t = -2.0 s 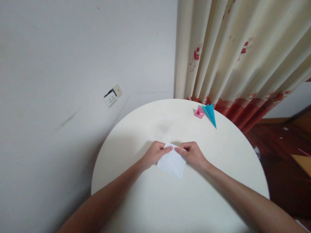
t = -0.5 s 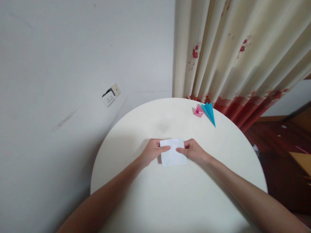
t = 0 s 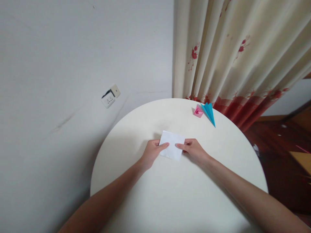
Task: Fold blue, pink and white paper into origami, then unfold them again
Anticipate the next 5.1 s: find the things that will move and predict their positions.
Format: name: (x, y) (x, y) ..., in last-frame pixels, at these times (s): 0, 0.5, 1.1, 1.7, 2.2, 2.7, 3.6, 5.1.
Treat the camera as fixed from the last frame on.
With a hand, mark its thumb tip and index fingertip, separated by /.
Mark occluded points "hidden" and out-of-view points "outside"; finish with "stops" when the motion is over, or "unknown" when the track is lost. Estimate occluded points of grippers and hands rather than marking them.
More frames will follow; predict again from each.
white folded origami paper: (172, 145) (173, 147) (168, 140) (170, 151) (170, 147) (169, 145) (169, 152) (171, 153)
left hand: (171, 144)/(171, 145) (175, 151)/(174, 147) (172, 145)/(171, 140) (169, 149)/(171, 147) (170, 143)/(171, 145) (168, 140)/(170, 142) (167, 139)/(168, 145) (174, 148)/(173, 146)

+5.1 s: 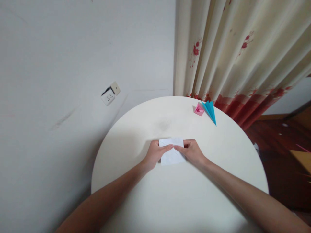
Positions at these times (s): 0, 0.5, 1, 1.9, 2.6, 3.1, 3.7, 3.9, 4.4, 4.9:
white folded origami paper: (172, 151) (173, 151) (171, 146) (174, 151) (175, 147) stops
left hand: (175, 146)/(173, 144) (168, 139)/(169, 144) (164, 135)/(165, 141) (168, 139)/(169, 143) (172, 144)/(170, 138) (171, 143)/(167, 138) (171, 142)/(166, 139) (171, 143)/(172, 141) (173, 145)/(174, 143) (174, 147)/(175, 143)
right hand: (174, 147)/(173, 148) (176, 147)/(175, 148) (183, 136)/(180, 145) (177, 144)/(177, 139) (179, 141)/(181, 145) (179, 141)/(182, 146) (181, 139)/(181, 143) (180, 139)/(181, 144) (181, 137)/(182, 145) (183, 136)/(186, 145)

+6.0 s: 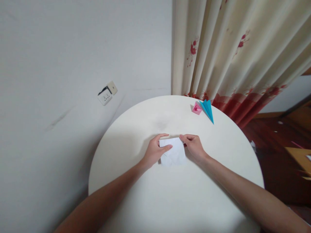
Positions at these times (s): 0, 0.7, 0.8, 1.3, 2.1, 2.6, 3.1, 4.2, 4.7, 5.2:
white folded origami paper: (173, 151) (176, 145) (177, 143) (174, 144) (167, 148) (168, 155) (172, 152) stops
left hand: (173, 146)/(169, 136) (168, 141)/(165, 133) (167, 139)/(164, 132) (168, 143)/(167, 138) (163, 137)/(162, 137) (168, 142)/(167, 143) (161, 133)/(169, 137) (164, 148)/(170, 145) (166, 143)/(166, 146) (166, 140)/(168, 139)
right hand: (179, 135)/(179, 143) (181, 134)/(185, 143) (182, 133)/(186, 141) (180, 135)/(181, 142) (178, 140)/(175, 146) (176, 148)/(170, 135) (177, 141)/(177, 143) (178, 146)/(176, 147) (176, 145)/(179, 149) (175, 142)/(180, 149)

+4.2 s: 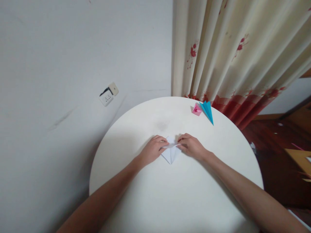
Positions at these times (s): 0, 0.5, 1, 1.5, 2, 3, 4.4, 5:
white folded origami paper: (171, 150) (170, 152) (171, 152) (172, 154) (173, 154) (173, 157) (173, 161) (175, 163)
left hand: (165, 148)/(171, 145) (166, 144)/(167, 147) (166, 140)/(168, 139) (169, 140)/(170, 140) (169, 143)/(173, 139) (171, 149)/(179, 147) (173, 154)/(179, 154) (174, 159)/(180, 154)
right hand: (178, 146)/(176, 147) (176, 145)/(179, 150) (176, 142)/(180, 149) (176, 139)/(181, 148) (176, 140)/(178, 148) (180, 142)/(177, 140) (182, 157)/(177, 156) (181, 161)/(177, 162)

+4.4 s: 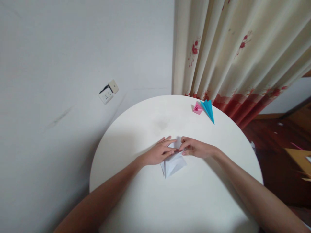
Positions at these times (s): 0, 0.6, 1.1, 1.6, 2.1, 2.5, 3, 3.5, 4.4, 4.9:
white folded origami paper: (173, 159) (175, 161) (178, 164) (181, 165) (183, 164) (184, 162) (183, 158) (179, 158) stops
left hand: (173, 153)/(179, 152) (174, 157)/(180, 153) (178, 164)/(179, 154) (179, 165)/(178, 155) (178, 164)/(179, 154) (175, 155)/(178, 153) (172, 151)/(175, 143) (172, 152)/(168, 156) (169, 158)/(176, 156) (167, 151)/(173, 152)

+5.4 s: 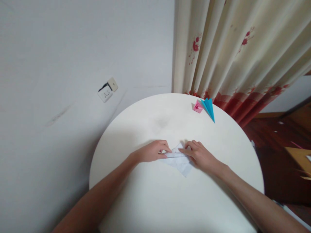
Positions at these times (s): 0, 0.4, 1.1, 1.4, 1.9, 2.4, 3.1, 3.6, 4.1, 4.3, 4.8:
white folded origami paper: (180, 159) (179, 157) (178, 154) (178, 149) (180, 147) (176, 147) (174, 144) (179, 147) (182, 146) (179, 147) (177, 150)
left hand: (168, 155)/(172, 155) (171, 158)/(177, 146) (173, 155)/(178, 143) (175, 153)/(178, 141) (175, 153)/(178, 141) (176, 155)/(173, 139) (169, 149)/(165, 136) (180, 160)/(177, 143) (179, 159)/(178, 142) (175, 151)/(178, 143) (168, 150)/(169, 143)
right hand: (190, 155)/(178, 151) (190, 156)/(177, 148) (177, 157)/(178, 142) (181, 152)/(178, 139) (186, 149)/(190, 138) (179, 152)/(178, 140) (179, 152)/(179, 139) (185, 151)/(186, 138) (195, 138)/(192, 129) (185, 146)/(180, 139) (185, 151)/(183, 152)

